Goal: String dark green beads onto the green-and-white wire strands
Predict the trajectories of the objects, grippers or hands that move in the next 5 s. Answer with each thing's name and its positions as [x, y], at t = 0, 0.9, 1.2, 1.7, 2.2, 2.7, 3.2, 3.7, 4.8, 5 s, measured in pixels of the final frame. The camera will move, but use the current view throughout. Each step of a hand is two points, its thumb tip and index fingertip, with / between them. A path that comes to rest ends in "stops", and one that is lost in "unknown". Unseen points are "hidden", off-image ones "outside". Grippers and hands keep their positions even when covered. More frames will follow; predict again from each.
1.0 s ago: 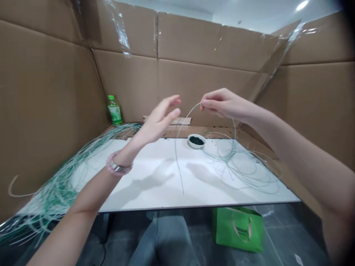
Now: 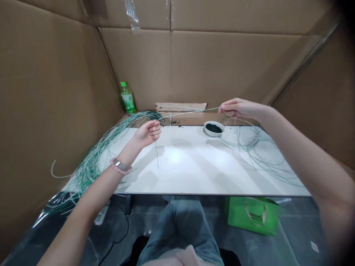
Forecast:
green-and-white wire strand: [194, 112] [174, 126] [160, 146] [150, 130] [154, 163] [173, 151] [174, 148] [170, 145] [166, 142] [167, 142]
left hand: [157, 122]/[153, 126] [154, 123]/[154, 127] [150, 121]/[150, 123] [98, 104]/[99, 104] unknown
right hand: [220, 109]/[221, 115] [164, 155]/[164, 158] [169, 159]/[167, 166] [206, 147]/[217, 156] [189, 153]/[199, 158] [191, 151]/[195, 154] [207, 132]/[206, 131] [208, 130]/[209, 129] [191, 138]/[191, 136] [191, 137]/[192, 136]

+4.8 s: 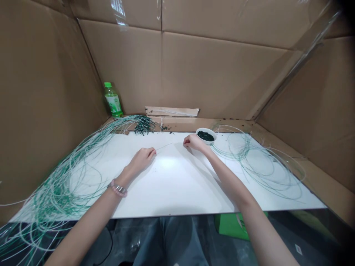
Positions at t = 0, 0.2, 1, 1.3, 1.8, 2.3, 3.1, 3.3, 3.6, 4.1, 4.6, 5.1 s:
right hand: [182, 145]/[183, 143] [183, 145]/[183, 143] [183, 144]/[183, 143] [183, 144]/[183, 142] [183, 143]/[184, 141] [182, 144]/[182, 142] [199, 136]/[200, 134] [199, 136]/[200, 134] [194, 135]/[195, 132] [184, 145]/[184, 144] [184, 144]/[184, 142] [202, 135]/[204, 133]

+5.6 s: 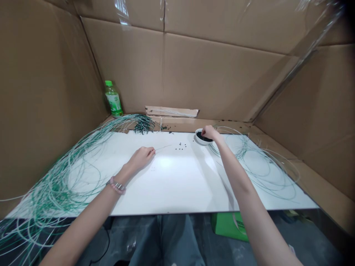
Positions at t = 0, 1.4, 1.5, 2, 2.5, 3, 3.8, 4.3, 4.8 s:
right hand: [200, 135]/[201, 133] [184, 143]/[184, 141] [184, 143]/[184, 141] [184, 143]/[184, 141] [183, 142]/[184, 141] [200, 138]/[201, 137] [195, 133]/[197, 132] [183, 143]/[183, 140] [184, 143]/[185, 141]

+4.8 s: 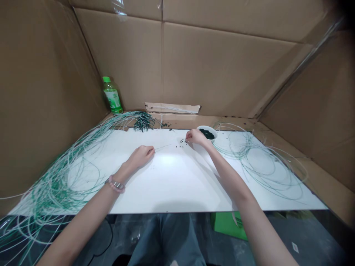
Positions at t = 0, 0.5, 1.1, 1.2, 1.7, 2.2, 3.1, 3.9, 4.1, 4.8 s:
green-and-white wire strand: [155, 149] [155, 149] [156, 146] [158, 145] [162, 159] [152, 176] [153, 186] [155, 185] [160, 186] [170, 182]
left hand: [154, 150]/[153, 156] [154, 150]/[153, 156] [156, 147]/[157, 151] [157, 147]/[159, 150] [166, 151]/[168, 152] [166, 140]/[167, 142] [167, 158]/[168, 157] [170, 159]/[171, 159] [174, 159]/[174, 160] [185, 150]/[182, 150]
right hand: [185, 140]/[186, 138] [187, 140]/[188, 139] [183, 138]/[183, 137] [177, 139]/[176, 138] [175, 132]/[168, 142] [165, 146]/[165, 157] [161, 161]/[173, 168] [162, 162]/[170, 169] [166, 162]/[171, 169] [178, 151]/[179, 151]

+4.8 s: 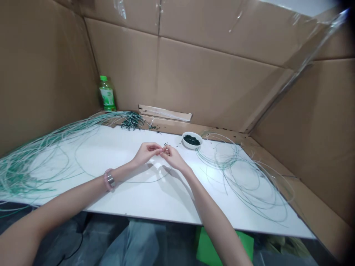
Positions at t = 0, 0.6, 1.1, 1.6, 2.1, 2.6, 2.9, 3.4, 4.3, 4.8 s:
green-and-white wire strand: [141, 183] [130, 184] [130, 183] [129, 182] [130, 177] [123, 179] [118, 183] [120, 183] [121, 186] [121, 186]
dark green bead: hidden hidden hidden hidden [162, 149] [155, 148] [154, 149] [152, 153] stops
left hand: [164, 151]/[162, 151] [158, 147]/[159, 150] [160, 149]/[160, 152] [160, 149]/[160, 152] [160, 150]/[163, 150] [156, 148]/[159, 144] [152, 149]/[155, 143] [151, 153]/[155, 147] [153, 154]/[153, 148] [152, 151]/[152, 150]
right hand: [158, 152]/[160, 153] [159, 148]/[162, 151] [161, 148]/[162, 151] [161, 147]/[162, 150] [171, 142]/[170, 143] [164, 144]/[166, 148] [156, 149]/[157, 152] [153, 154]/[153, 157] stops

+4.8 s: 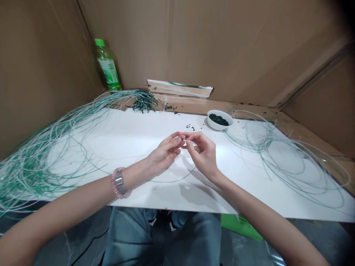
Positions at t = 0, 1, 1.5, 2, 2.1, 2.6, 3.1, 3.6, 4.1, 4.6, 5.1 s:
green-and-white wire strand: [155, 182] [160, 182] [156, 183] [155, 183] [155, 183] [155, 183] [155, 184] [153, 180] [152, 178] [153, 167] [156, 168]
left hand: [183, 138]/[181, 135] [184, 142]/[183, 137] [183, 139]/[179, 135] [183, 140]/[179, 136] [183, 140]/[180, 138] [184, 139]/[183, 141] [185, 140]/[184, 143] [182, 139]/[183, 142] [181, 139]/[181, 142] [185, 129]/[184, 128] [186, 133]/[186, 136]
right hand: [186, 142]/[188, 144] [186, 145]/[188, 147] [185, 142]/[186, 143] [185, 140]/[186, 145] [185, 140]/[186, 145] [187, 140]/[188, 143] [186, 142]/[187, 145] [183, 141]/[182, 142] [183, 143]/[183, 144] [204, 122]/[203, 125] [202, 123]/[201, 126]

